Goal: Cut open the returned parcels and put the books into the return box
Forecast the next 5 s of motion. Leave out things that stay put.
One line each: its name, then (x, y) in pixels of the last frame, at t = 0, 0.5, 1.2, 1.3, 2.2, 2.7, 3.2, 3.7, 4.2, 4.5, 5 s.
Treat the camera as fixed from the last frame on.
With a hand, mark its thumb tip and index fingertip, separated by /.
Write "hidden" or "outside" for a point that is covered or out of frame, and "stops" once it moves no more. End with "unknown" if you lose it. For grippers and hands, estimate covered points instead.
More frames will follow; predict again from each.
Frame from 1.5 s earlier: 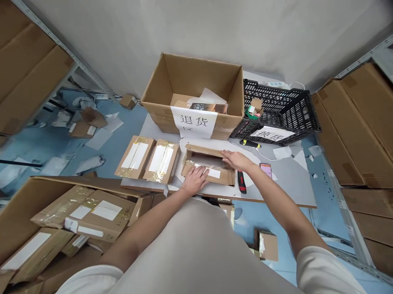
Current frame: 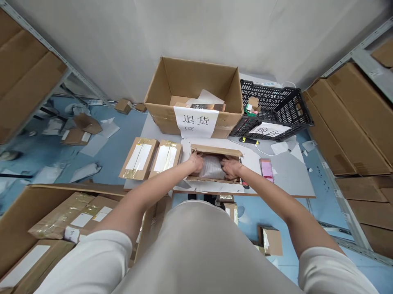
long cardboard parcel: (215, 166) (217, 166) (215, 164) (215, 163) (215, 159) (215, 161) (247, 163) stops
pink children's book: hidden (214, 166) (214, 166) (214, 166) (217, 160) (219, 154) (233, 149) (219, 154) (212, 162) (209, 163) (209, 175)
white foam sleeve: (211, 167) (211, 167) (211, 167) (211, 167) (216, 160) (219, 154) (229, 148) (213, 148) (206, 151) (203, 144) (184, 122)
left hand: (200, 169)/(201, 169) (207, 179)/(200, 161) (206, 184)/(197, 158) (209, 183)/(197, 159) (207, 177)/(193, 154) (210, 173)/(193, 149) (211, 149)/(212, 146) (193, 147)/(198, 143) (182, 150)/(183, 163) (179, 141)/(180, 152) (161, 112)/(162, 117)
right hand: (226, 177)/(226, 173) (233, 182)/(241, 167) (224, 172)/(227, 165) (217, 169)/(225, 160) unknown

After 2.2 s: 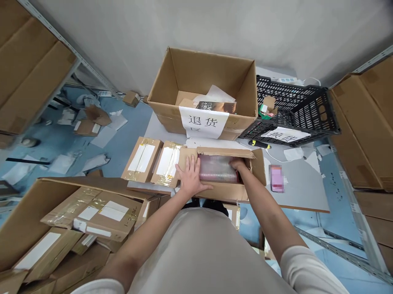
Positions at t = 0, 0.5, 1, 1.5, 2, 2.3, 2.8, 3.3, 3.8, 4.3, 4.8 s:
long cardboard parcel: (222, 172) (223, 178) (276, 229) stops
pink children's book: (224, 169) (228, 166) (247, 175) (228, 172) (219, 178) (216, 179) (216, 191) (238, 169) (221, 162) (231, 178) (220, 159)
white foam sleeve: (223, 169) (227, 167) (242, 174) (221, 165) (212, 165) (209, 155) (190, 126) (172, 146) (169, 149) stops
left hand: (211, 185)/(198, 158) (215, 181)/(198, 153) (219, 162)/(220, 157) (198, 159)/(204, 151) (185, 161)/(186, 173) (183, 149)/(183, 161) (164, 114)/(165, 119) (152, 148)/(149, 137) (197, 186)/(199, 171) (198, 188)/(202, 177) (200, 181)/(217, 173)

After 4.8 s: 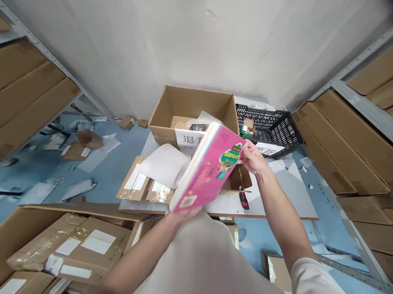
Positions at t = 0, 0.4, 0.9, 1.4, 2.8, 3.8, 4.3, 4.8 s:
long cardboard parcel: (236, 178) (236, 178) (236, 178) (236, 178) (236, 178) (220, 174) (251, 182) outside
pink children's book: (209, 167) (218, 168) (220, 166) (243, 179) (212, 137) (207, 130) stops
white foam sleeve: (165, 166) (165, 166) (165, 166) (165, 166) (165, 166) (176, 188) (202, 166) (280, 242)
left hand: (194, 186)/(208, 181) (202, 192)/(201, 186) (210, 197)/(208, 189) (227, 202)/(229, 194) (182, 165)/(183, 159) (192, 194)/(194, 190) (214, 197)/(212, 186) (289, 291)/(289, 270)
right hand: (242, 149)/(238, 147) (249, 146)/(246, 147) (252, 145)/(249, 146) (253, 143)/(237, 139) (240, 117)/(237, 118) (245, 192)/(246, 184) (251, 216)/(255, 212) outside

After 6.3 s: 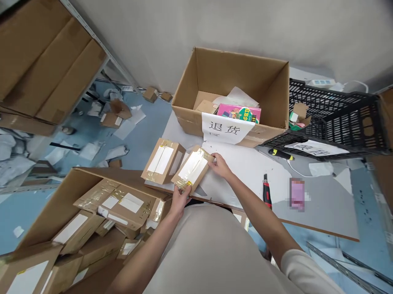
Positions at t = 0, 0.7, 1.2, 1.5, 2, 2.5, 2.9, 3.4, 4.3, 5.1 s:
small yellow-taped parcel: (193, 169) (231, 176) (232, 178) (233, 177) (232, 180) (231, 180) (232, 180) (233, 180) (235, 182) (231, 184)
left hand: (192, 186)/(185, 182) (217, 180)/(214, 169) unknown
right hand: (210, 163)/(209, 157) (250, 196)/(253, 191) (246, 199)/(249, 190) (248, 195)/(249, 189) (249, 196)/(248, 189) (243, 205)/(248, 189) (248, 202)/(251, 189) (251, 197)/(255, 184) (256, 194)/(254, 188) (246, 206)/(246, 193)

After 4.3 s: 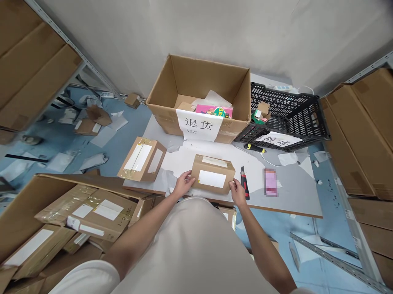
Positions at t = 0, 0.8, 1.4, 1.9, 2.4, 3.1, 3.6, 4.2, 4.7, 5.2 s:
red and black utility knife: (244, 183) (244, 183) (244, 183) (244, 180) (213, 171) (212, 170) (236, 176) (248, 185) (243, 187) (245, 190)
left hand: (193, 179)/(192, 171) (193, 189)/(192, 180) (195, 178)/(193, 171) (198, 179)/(200, 174) (200, 183)/(207, 178) (199, 182)/(207, 177) (198, 182)/(207, 176) (207, 185)/(209, 168) (210, 185)/(212, 161) (210, 183)/(212, 160)
right hand: (231, 182)/(230, 178) (224, 196)/(225, 185) (232, 180)/(228, 177) (243, 189)/(247, 179) (222, 176)/(209, 168) (220, 173)/(206, 167) (247, 180)/(229, 174) (253, 190)/(252, 181) (246, 191)/(244, 182) (246, 191)/(242, 182)

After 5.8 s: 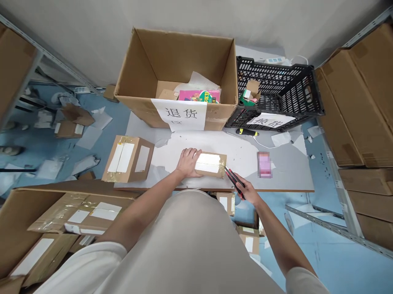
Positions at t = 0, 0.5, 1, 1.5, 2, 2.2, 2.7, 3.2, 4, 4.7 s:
red and black utility knife: (235, 182) (234, 183) (227, 177) (220, 171) (224, 179) (232, 162) (232, 176) (235, 175) (244, 179) (228, 163)
left hand: (202, 177)/(203, 153) (203, 176)/(202, 153) (199, 167)/(188, 155) (193, 174)/(189, 163) (195, 151)/(192, 144) (188, 162)/(180, 157) (199, 179)/(200, 152) (200, 177)/(200, 152) (199, 178)/(194, 152) (186, 168)/(186, 164)
right hand: (237, 185)/(234, 175) (238, 189)/(236, 179) (229, 182)/(227, 177) (221, 174)/(220, 171) (226, 179)/(224, 179) (232, 165)/(231, 163) (234, 181)/(232, 179) (236, 176)/(232, 171) (242, 185)/(242, 186) (227, 168)/(225, 167)

